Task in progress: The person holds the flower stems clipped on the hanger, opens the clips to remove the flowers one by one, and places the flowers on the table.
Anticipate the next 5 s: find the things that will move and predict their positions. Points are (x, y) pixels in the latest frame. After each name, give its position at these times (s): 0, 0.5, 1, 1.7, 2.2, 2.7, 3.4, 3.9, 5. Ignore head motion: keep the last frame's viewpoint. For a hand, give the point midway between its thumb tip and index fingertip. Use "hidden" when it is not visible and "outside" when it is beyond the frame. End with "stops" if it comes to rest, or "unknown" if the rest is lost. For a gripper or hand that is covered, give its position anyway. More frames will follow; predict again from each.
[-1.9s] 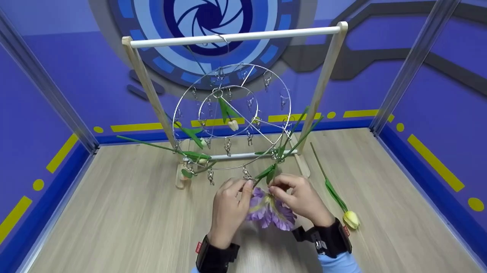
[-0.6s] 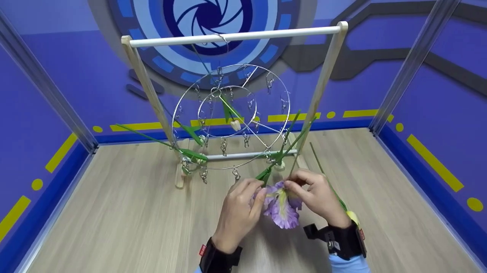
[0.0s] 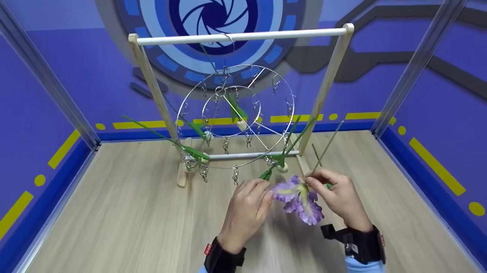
purple iris flower: hidden hidden hidden (296, 196) (306, 194) (310, 194) (306, 199) (309, 202) (311, 199)
left hand: (275, 190) (273, 189) (275, 190) (278, 192) (281, 193) (288, 197) (295, 203) (296, 204) (294, 208)
right hand: (309, 182) (320, 179) (325, 179) (325, 179) (322, 180) (321, 179) (321, 186) (322, 191) (320, 191)

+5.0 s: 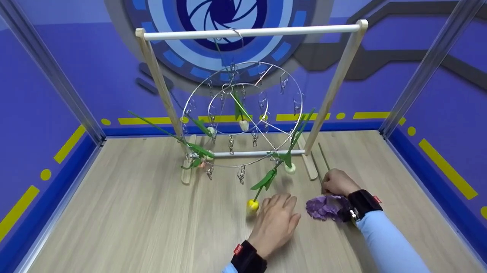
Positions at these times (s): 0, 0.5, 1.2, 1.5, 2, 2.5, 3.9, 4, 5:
purple iris flower: (326, 203) (336, 202) stops
left hand: (300, 208) (300, 208) (299, 204) (298, 200) (292, 195) (287, 190) (277, 182) stops
right hand: (326, 191) (326, 189) (320, 175) (313, 177) (302, 182) (290, 180) (282, 175) (282, 175) (280, 183)

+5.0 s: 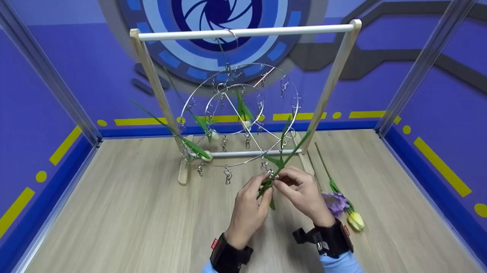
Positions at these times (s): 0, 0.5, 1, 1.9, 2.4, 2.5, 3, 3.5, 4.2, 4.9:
left hand: (274, 183) (273, 184) (269, 181) (269, 169) (266, 171) (266, 172) (263, 173) (260, 173) stops

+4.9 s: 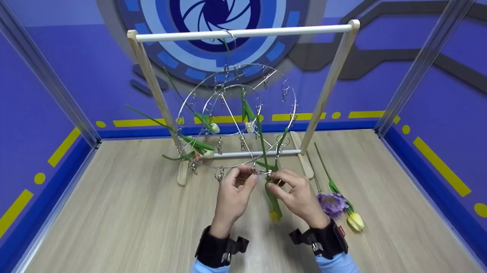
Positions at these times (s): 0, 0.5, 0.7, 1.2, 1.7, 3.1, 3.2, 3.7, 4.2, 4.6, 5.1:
yellow tulip: (268, 175) (268, 175) (268, 176) (268, 176) (272, 176) (280, 174) (280, 174) (284, 174) (293, 173) (300, 174) (309, 174)
left hand: (259, 175) (259, 176) (259, 176) (258, 177) (258, 177) (260, 173) (261, 173) (261, 176) (262, 178) (265, 180) (267, 182)
right hand: (271, 185) (271, 185) (271, 185) (271, 186) (273, 185) (278, 184) (279, 184) (283, 182) (292, 181) (299, 180) (308, 181)

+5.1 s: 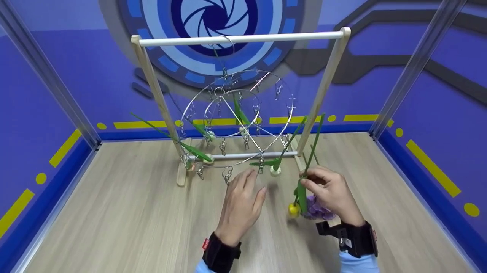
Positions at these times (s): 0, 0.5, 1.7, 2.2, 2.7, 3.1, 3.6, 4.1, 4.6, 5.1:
yellow tulip: (304, 174) (305, 172) (296, 171) (291, 171) (291, 169) (289, 166) (285, 169) (282, 173) (281, 177) (283, 183)
right hand: (303, 181) (304, 177) (300, 174) (296, 178) (296, 173) (295, 171) (291, 175) (288, 178) (289, 180) (293, 178)

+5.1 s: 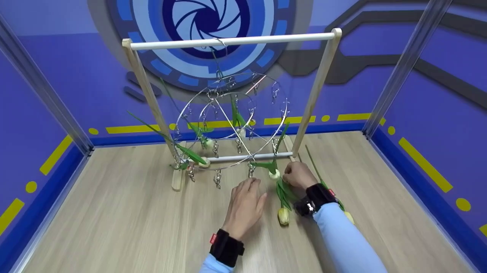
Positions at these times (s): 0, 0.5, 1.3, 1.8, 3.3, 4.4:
white tulip: (275, 159) (275, 159) (275, 159) (275, 159) (274, 168) (274, 170)
left hand: (265, 189) (264, 187) (265, 182) (266, 179) (268, 167) (272, 155)
right hand: (289, 179) (286, 176) (282, 171) (275, 165) (268, 180) (269, 180)

